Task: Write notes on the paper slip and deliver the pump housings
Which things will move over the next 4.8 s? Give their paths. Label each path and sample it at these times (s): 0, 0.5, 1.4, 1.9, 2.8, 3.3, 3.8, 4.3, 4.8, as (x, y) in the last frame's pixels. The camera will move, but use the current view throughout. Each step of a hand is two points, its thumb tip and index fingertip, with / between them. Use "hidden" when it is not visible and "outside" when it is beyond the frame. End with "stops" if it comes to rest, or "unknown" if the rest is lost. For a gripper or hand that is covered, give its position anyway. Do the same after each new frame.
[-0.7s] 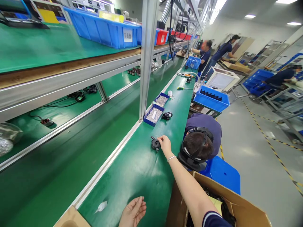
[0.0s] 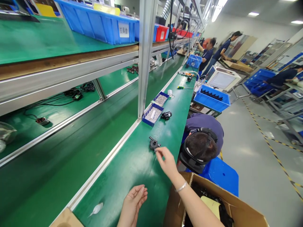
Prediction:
left hand: (145, 188)/(144, 188) (146, 182)/(145, 181) (145, 194)/(145, 192) (145, 196)/(144, 193) (146, 192)/(146, 192) (145, 182)/(145, 188) (153, 181)/(153, 180) (152, 178)/(153, 177) (147, 165)/(148, 164)
right hand: (157, 156)/(154, 152) (145, 179)/(147, 180) (150, 148)/(150, 148) (153, 147)/(152, 147) (155, 150)/(154, 149) (145, 183)/(142, 183) (160, 155)/(159, 158) (160, 144)/(158, 144) (161, 146)/(159, 145)

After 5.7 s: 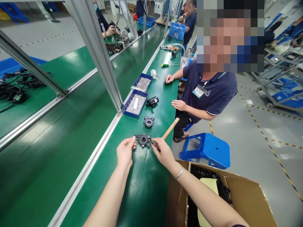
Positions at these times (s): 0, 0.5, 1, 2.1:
round black pump housing: (149, 122) (149, 122) (149, 122) (154, 125)
left hand: (137, 137)/(135, 140) (138, 151)/(138, 152) (137, 160)/(138, 155) (141, 173)/(143, 174)
right hand: (153, 146)/(151, 140) (139, 155)/(138, 152) (139, 139)/(139, 139) (153, 128)/(156, 118)

